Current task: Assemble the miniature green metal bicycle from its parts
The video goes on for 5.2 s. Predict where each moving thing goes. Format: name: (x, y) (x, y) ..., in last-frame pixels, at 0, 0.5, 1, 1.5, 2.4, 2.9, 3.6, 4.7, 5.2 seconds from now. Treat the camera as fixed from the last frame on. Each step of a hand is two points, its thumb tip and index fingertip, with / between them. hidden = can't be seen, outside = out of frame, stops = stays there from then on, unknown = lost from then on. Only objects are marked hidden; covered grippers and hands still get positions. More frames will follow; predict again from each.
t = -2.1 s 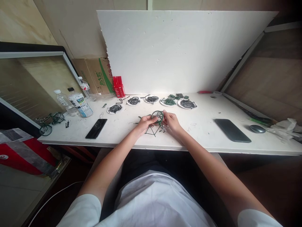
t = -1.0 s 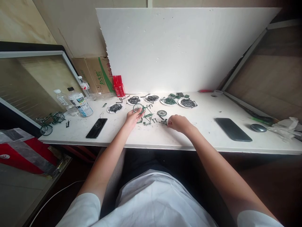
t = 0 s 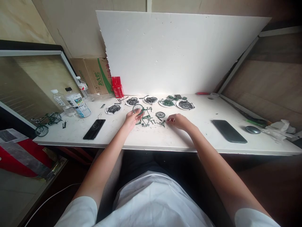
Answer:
miniature green bicycle frame with one wheel: (143, 113) (143, 114) (143, 113) (142, 112) (147, 113) stops
left hand: (141, 109)/(139, 110) (141, 109)/(139, 109) (141, 109)/(140, 109) (141, 109)/(140, 109) (148, 113)/(146, 112) (149, 113)/(147, 112) (149, 114)/(147, 113) (150, 114)/(148, 113) (152, 117)/(149, 113)
right hand: (168, 122)/(167, 123) (164, 118)/(164, 120) (156, 127)/(155, 128) (158, 118)/(157, 119) (154, 121)/(154, 123) stops

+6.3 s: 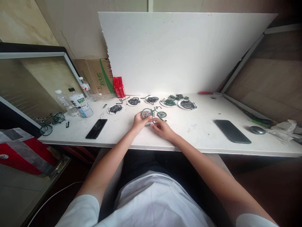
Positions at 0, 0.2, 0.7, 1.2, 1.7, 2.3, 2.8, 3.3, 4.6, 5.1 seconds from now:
miniature green bicycle frame with one wheel: (151, 114) (151, 114) (151, 115) (151, 115) (151, 116) (154, 115) (154, 116) (154, 116) (133, 104) (134, 106)
left hand: (153, 116)/(151, 113) (152, 115)/(150, 113) (149, 114)/(147, 115) (149, 113)/(148, 114) (152, 115)/(150, 114) (153, 119)/(152, 117) (154, 118)/(154, 116) (155, 118)/(155, 117) (135, 106)/(132, 106) (134, 108)/(133, 104)
right hand: (152, 126)/(149, 123) (152, 126)/(149, 121) (153, 126)/(149, 119) (152, 126)/(149, 120) (152, 126)/(149, 121) (154, 121)/(153, 120) (155, 120)/(156, 121) (155, 121)/(155, 121) (162, 114)/(162, 116) (162, 116)/(160, 124)

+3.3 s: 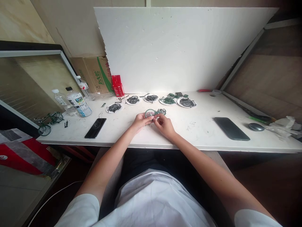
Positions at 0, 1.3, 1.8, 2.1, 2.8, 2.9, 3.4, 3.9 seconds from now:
miniature green bicycle frame with one wheel: (153, 114) (132, 103) (132, 104) (133, 106) (134, 106) (133, 106) (134, 107) (137, 107)
left hand: (154, 117)/(154, 115) (134, 105)/(130, 104) (133, 107)/(132, 103) (133, 107)/(133, 104) (135, 108)/(134, 105) (135, 108)/(134, 105) (136, 108)/(135, 105) (138, 109)/(137, 105)
right hand: (154, 119)/(154, 119) (161, 112)/(161, 114) (161, 115)/(160, 123) (160, 116)/(161, 121) (158, 122)/(156, 120) (157, 122)/(156, 121) stops

